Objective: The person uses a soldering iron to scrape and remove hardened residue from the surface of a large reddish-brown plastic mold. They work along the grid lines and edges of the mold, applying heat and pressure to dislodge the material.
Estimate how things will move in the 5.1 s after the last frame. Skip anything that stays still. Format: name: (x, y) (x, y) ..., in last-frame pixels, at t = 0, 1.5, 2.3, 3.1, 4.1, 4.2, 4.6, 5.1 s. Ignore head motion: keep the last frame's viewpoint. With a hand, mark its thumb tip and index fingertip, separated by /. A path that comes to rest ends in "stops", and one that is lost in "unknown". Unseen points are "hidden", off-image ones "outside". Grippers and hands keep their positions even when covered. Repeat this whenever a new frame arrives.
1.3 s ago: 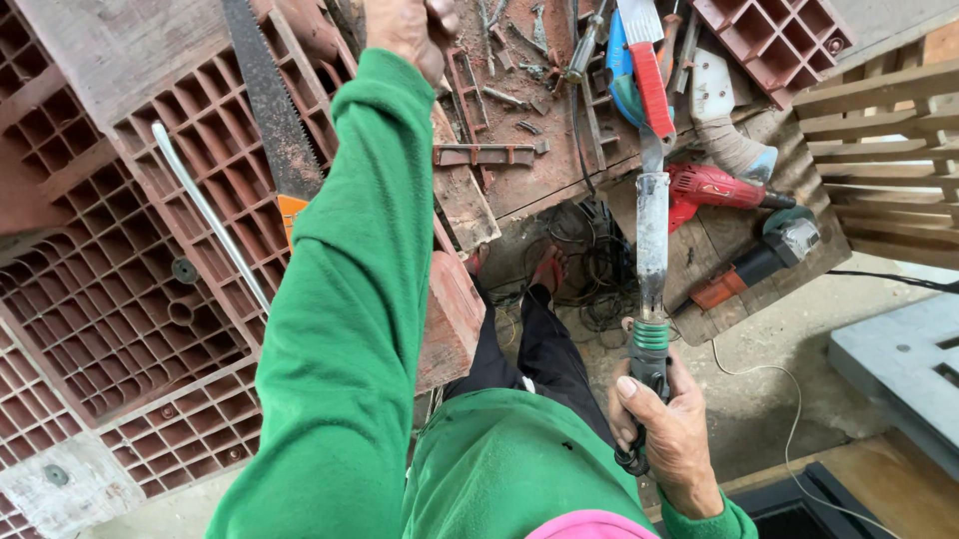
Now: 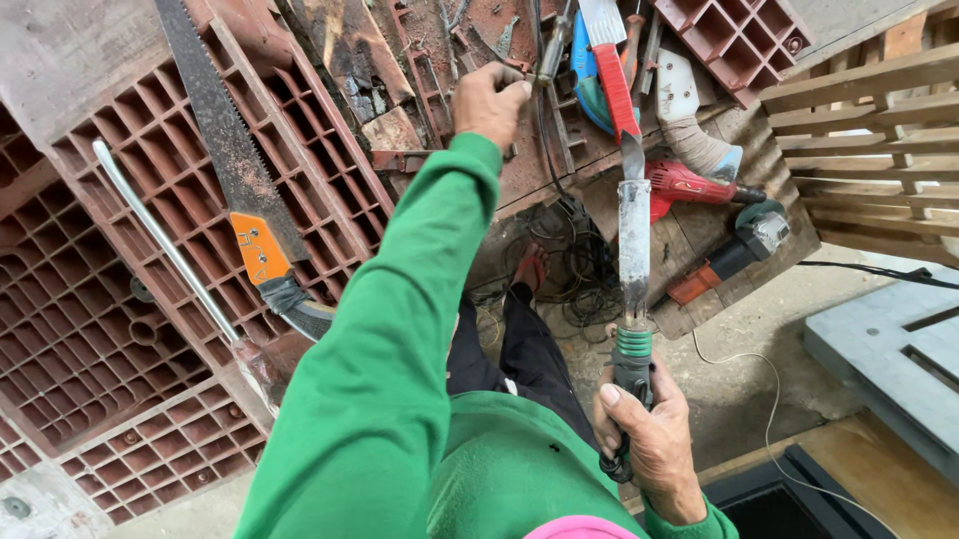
soldering iron with green and black handle: (634, 304) (381, 447) outside outside outside outside outside outside
left hand: (525, 88)/(522, 82) outside/(327, 530) outside outside outside outside outside outside
right hand: (606, 388)/(612, 333) (446, 498)/(408, 450) outside outside outside outside outside outside

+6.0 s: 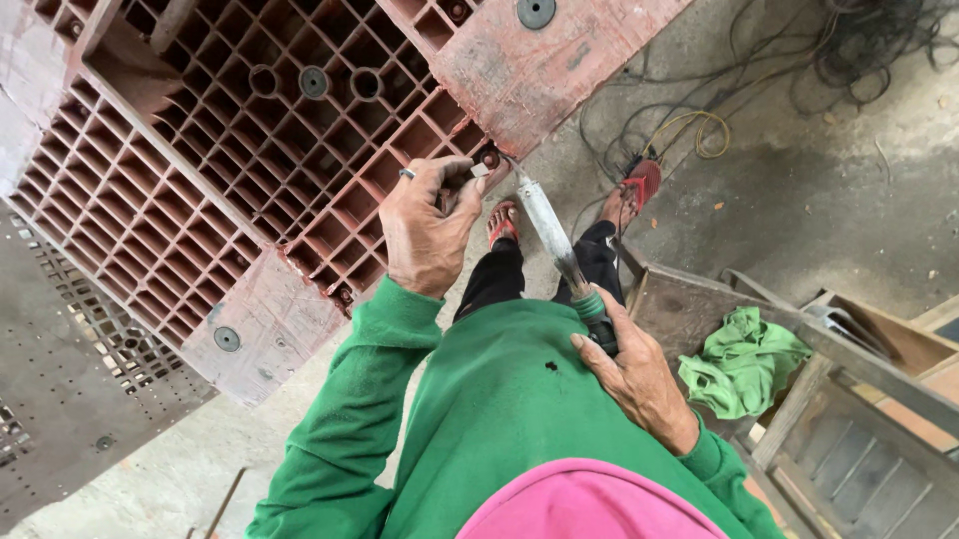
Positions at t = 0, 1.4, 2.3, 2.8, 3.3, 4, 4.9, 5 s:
soldering iron with green and black handle: (571, 269) (626, 273) (647, 266) (626, 267) (642, 263) (650, 248) (655, 227) (656, 225)
left hand: (478, 180)/(464, 161) (477, 190)/(467, 184) (475, 201)/(464, 192) (483, 203)/(474, 201) (489, 222)/(483, 225) (472, 213)/(482, 215) (477, 214)/(498, 216) (477, 215)/(495, 216)
right hand: (577, 343)/(595, 286) (635, 349)/(649, 296) (659, 341)/(672, 287) (657, 336)/(654, 281) (673, 334)/(673, 278) (689, 316)/(685, 258) (697, 296)/(693, 238) (699, 294)/(694, 237)

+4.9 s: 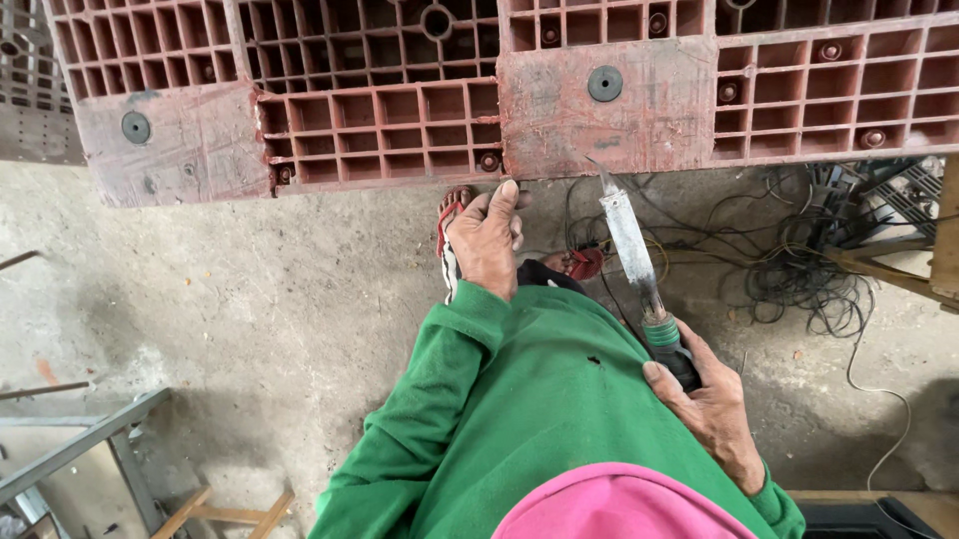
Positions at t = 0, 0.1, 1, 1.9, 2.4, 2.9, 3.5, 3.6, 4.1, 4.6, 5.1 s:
soldering iron with green and black handle: (647, 290) (648, 290) (645, 285) (636, 287) (614, 294) (601, 278) (565, 283) (562, 292) (556, 298) (556, 277) (575, 276)
small pale plastic scrap: hidden hidden (515, 181) (513, 172) (512, 168) (516, 155) (530, 155) (532, 155) (541, 154) (536, 152) (528, 157)
left hand: (509, 184)/(524, 198) (509, 184)/(522, 197) (516, 186)/(505, 159) (523, 189)/(510, 157) (520, 176)/(505, 148) (511, 171)/(497, 132) (496, 166)/(484, 133) (497, 172)/(485, 152) (522, 159)/(540, 171) (521, 153)/(529, 158) (515, 159)/(523, 165)
right hand: (649, 368)/(672, 318) (651, 368)/(672, 318) (647, 361)/(668, 312) (636, 360)/(657, 312) (626, 374)/(637, 326) (622, 358)/(618, 310) (565, 366)/(577, 321) (556, 368)/(571, 326) (532, 374)/(558, 344) (542, 352)/(566, 320) (578, 350)/(591, 317)

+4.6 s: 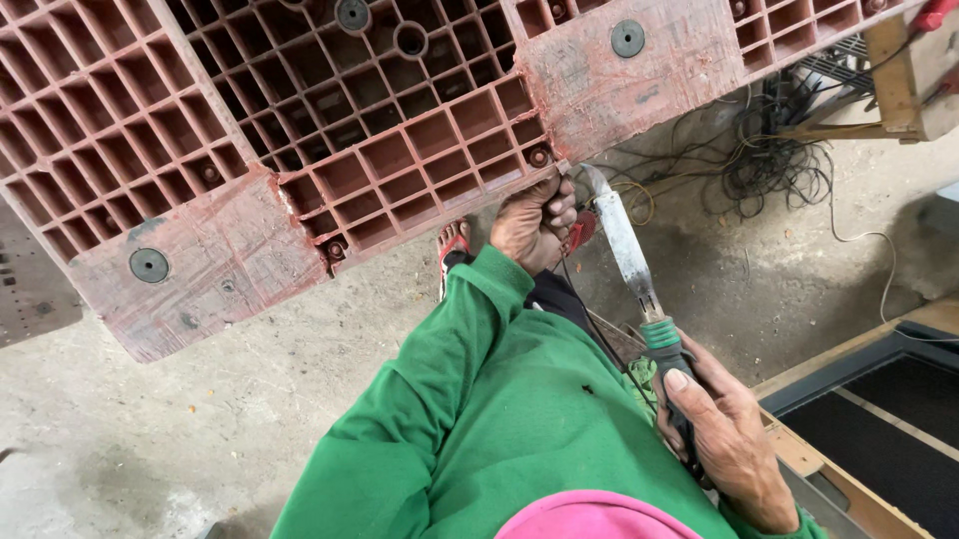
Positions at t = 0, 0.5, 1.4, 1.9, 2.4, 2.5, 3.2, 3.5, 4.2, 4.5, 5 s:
soldering iron with green and black handle: (644, 293) (652, 284) (669, 265) (679, 262) (688, 255) (691, 252) (701, 244) (696, 243) (656, 267) (636, 273) (613, 284)
small pale plastic scrap: (563, 168) (557, 174) (553, 173) (556, 171) (561, 175) (562, 175) (564, 178) (561, 177) (582, 166) (595, 159) (662, 142)
left hand: (551, 172)/(555, 174) (546, 181)/(552, 184) (544, 181)/(555, 185) (544, 180)/(554, 188) (550, 181)/(558, 186) (551, 181)/(559, 185) (552, 183)/(559, 187) (552, 182)/(562, 186) (563, 202)/(563, 205) (589, 174)/(579, 162) (644, 149)/(659, 132)
right hand: (674, 378)/(664, 331) (696, 360)/(678, 318) (729, 333)/(695, 297) (744, 322)/(710, 296) (757, 315)/(719, 290) (761, 314)/(725, 289) (777, 290)/(759, 302) (772, 289)/(751, 300) (699, 332)/(675, 302) (653, 348)/(658, 301) (599, 349)/(630, 307)

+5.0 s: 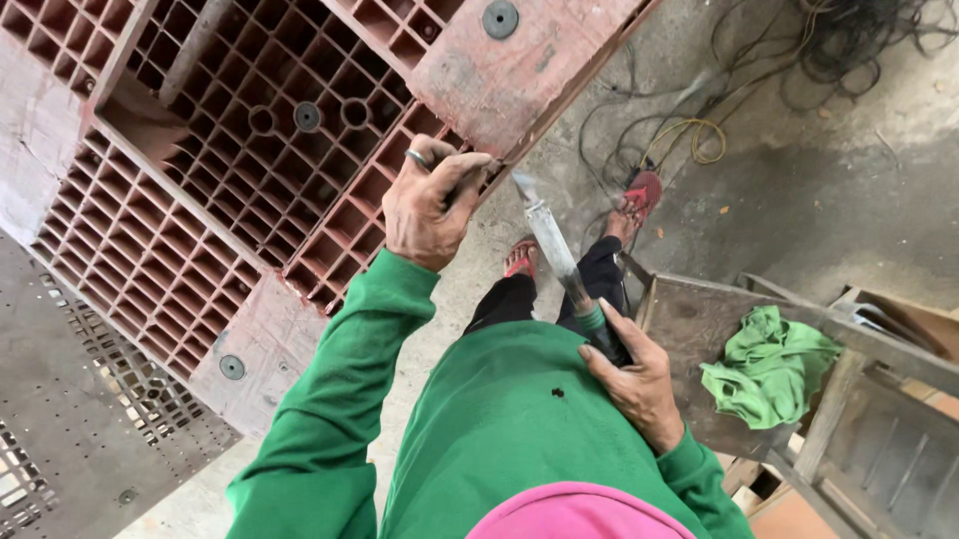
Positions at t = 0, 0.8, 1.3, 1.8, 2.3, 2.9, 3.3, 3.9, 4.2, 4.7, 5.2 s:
soldering iron with green and black handle: (574, 283) (563, 278) (558, 277) (569, 284) (564, 279) (564, 274) (587, 282) (531, 282) (526, 280) (507, 277) (502, 272)
small pale plastic scrap: (493, 165) (504, 168) (514, 165) (513, 164) (510, 163) (500, 167) (487, 157) (507, 153) (506, 152) (505, 144) (510, 142)
left hand: (482, 178)/(482, 160) (496, 174)/(496, 157) (506, 171)/(503, 154) (505, 171)/(500, 154) (504, 170)/(499, 153) (493, 174)/(490, 158) (480, 163)/(483, 144) (497, 156)/(495, 147) (497, 156)/(497, 144) (495, 152)/(496, 137) (499, 148)/(504, 134)
right hand: (582, 351)/(601, 299) (574, 339)/(595, 286) (565, 329)/(581, 287) (575, 339)/(594, 302) (570, 334)/(589, 296) (577, 330)/(585, 293) (586, 348)/(589, 317) (540, 336)/(528, 314) (535, 327)/(514, 312) (519, 325)/(492, 305) (514, 327)/(486, 301)

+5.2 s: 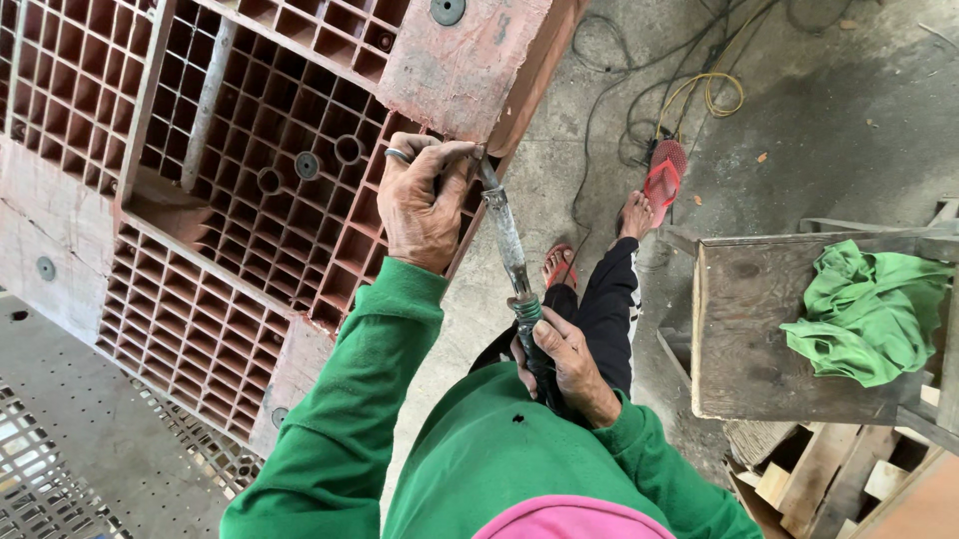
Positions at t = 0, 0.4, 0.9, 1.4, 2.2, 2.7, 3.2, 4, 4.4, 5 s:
soldering iron with green and black handle: (517, 275) (516, 275) (526, 272) (522, 274) (515, 276) (513, 279) (517, 272) (598, 241) (618, 223) (619, 215)
small pale plastic scrap: (478, 151) (479, 150) (481, 147) (478, 144) (479, 147) (477, 153) (476, 153) (473, 157) (475, 177) (475, 185)
left hand: (470, 160)/(469, 145) (471, 158)/(470, 143) (472, 158)/(471, 143) (464, 152)/(461, 138) (471, 158)/(469, 143) (471, 162)/(467, 146) (470, 164)/(466, 147) (470, 169)/(458, 159) (472, 188)/(461, 178) (473, 197)/(461, 189)
right hand: (542, 326)/(512, 308) (541, 324)/(510, 304) (545, 322)/(521, 304) (546, 321)/(512, 305) (541, 323)/(508, 310) (539, 324)/(505, 308) (537, 320)/(515, 308) (638, 294)/(625, 258) (671, 270)/(658, 215) (672, 261)/(668, 195)

